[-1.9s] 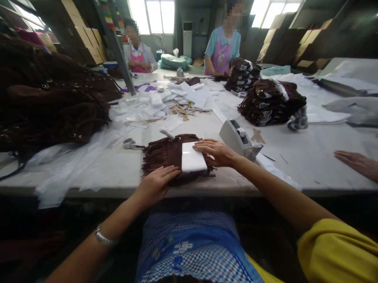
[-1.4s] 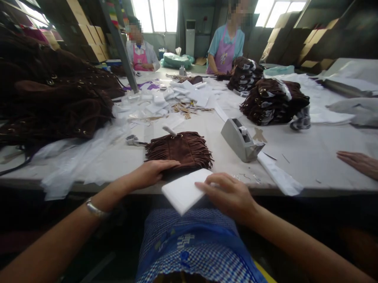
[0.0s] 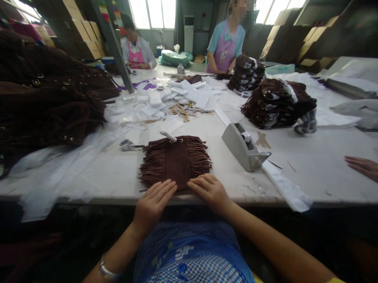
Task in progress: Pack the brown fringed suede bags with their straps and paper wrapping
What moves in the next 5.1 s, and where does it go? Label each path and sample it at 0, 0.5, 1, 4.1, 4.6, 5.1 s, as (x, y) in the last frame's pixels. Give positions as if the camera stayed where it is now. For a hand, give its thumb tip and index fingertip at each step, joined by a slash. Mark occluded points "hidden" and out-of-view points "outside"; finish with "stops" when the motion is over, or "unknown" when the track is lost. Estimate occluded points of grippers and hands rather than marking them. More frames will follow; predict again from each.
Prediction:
brown fringed suede bag: (176, 163) (176, 161) (172, 159) hidden (178, 164) (168, 164)
white tissue paper strip: hidden hidden hidden (258, 124) (221, 138) (180, 167)
left hand: (165, 196)/(178, 186) (176, 191)/(181, 186) (184, 185)/(190, 171) unknown
right hand: (194, 188)/(188, 182) (193, 188)/(187, 183) (191, 162)/(187, 157) (261, 127)/(260, 130) (216, 131)/(202, 106) (181, 155)/(172, 140)

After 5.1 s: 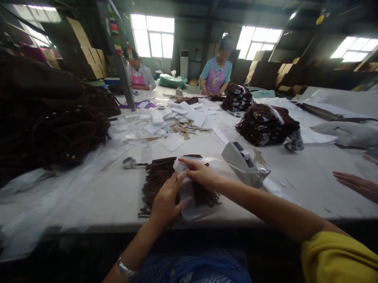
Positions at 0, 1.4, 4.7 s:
brown fringed suede bag: (174, 185) (176, 186) (179, 175)
white tissue paper strip: (186, 187) (184, 175) (180, 171)
left hand: (188, 197)/(185, 174) (188, 215)/(189, 186) (188, 189)/(178, 172)
right hand: (187, 175)/(177, 159) (179, 159)/(178, 159) (204, 225)/(204, 204)

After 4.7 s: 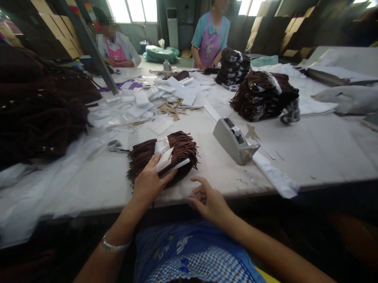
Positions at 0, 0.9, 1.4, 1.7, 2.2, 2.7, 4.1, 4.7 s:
white tissue paper strip: (165, 153) (167, 156) (169, 160) (167, 158) (171, 161) (173, 164) (159, 151) (166, 147)
left hand: (174, 170)/(164, 154) (169, 177)/(171, 158) (172, 184)/(172, 171) (172, 184)/(173, 171) (169, 184)/(177, 172) (170, 185)/(176, 171) (158, 182)/(161, 173) (163, 161)/(168, 154)
right hand: (190, 201)/(191, 182) (180, 219)/(176, 219) (183, 190)/(177, 176) (175, 178)/(175, 156) (183, 221)/(175, 208) (187, 222)/(179, 220) (170, 165)/(164, 165) (180, 162)/(175, 161)

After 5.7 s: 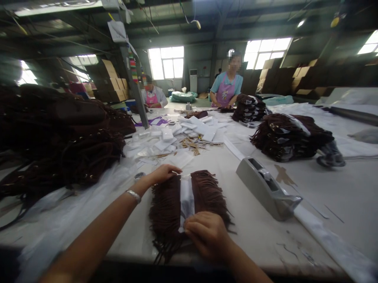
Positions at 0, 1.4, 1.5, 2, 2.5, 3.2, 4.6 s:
brown fringed suede bag: (187, 206) (185, 197) (186, 198) (187, 207) (185, 211) (187, 204) (184, 200)
white tissue paper strip: (187, 200) (183, 192) (183, 193) (187, 204) (187, 208) (186, 201) (186, 200)
left hand: (177, 174)/(182, 172) (179, 210)/(187, 200) (187, 228)/(193, 208) (201, 254)/(204, 231) (191, 255)/(203, 236) (188, 237)/(198, 222) (185, 233)/(195, 217)
right hand: (189, 233)/(185, 233) (194, 228)/(189, 226) (196, 228)/(190, 228) (205, 230)/(198, 229) (191, 202)/(182, 195) (222, 267)/(206, 249) outside

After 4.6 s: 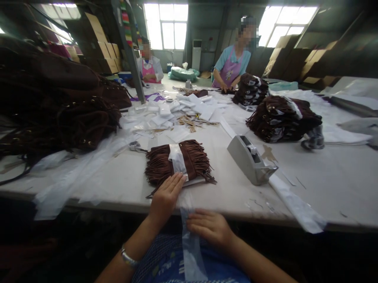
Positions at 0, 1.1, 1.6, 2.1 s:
left hand: (177, 189)/(186, 177) (178, 193)/(185, 184) (179, 196)/(180, 184) (179, 185)/(178, 179)
right hand: (195, 231)/(188, 229) (206, 235)/(194, 230) (179, 156)/(179, 158) (176, 157)/(178, 158)

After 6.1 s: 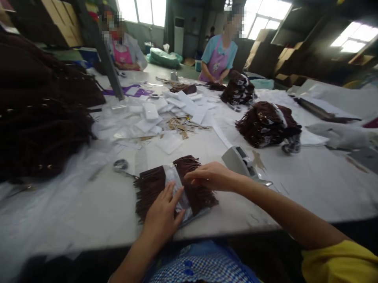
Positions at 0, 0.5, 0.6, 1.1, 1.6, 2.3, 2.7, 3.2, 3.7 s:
brown fringed suede bag: (174, 192) (175, 194) (175, 193) (174, 191) (172, 188) (182, 195) (177, 191) stops
left hand: (180, 208)/(183, 188) (178, 210)/(182, 187) (178, 210)/(182, 187) (177, 211)/(182, 188) (181, 221)/(186, 202) (169, 237)/(175, 222) (179, 225)/(187, 209) (177, 225)/(187, 209) (176, 223)/(186, 210)
right hand: (194, 182)/(186, 180) (169, 172)/(157, 171) (169, 172)/(156, 172) (166, 151)/(166, 151) (188, 201)/(178, 188) (213, 215)/(205, 211) (221, 190)/(217, 185) (215, 178)/(214, 177) (196, 167)/(192, 163)

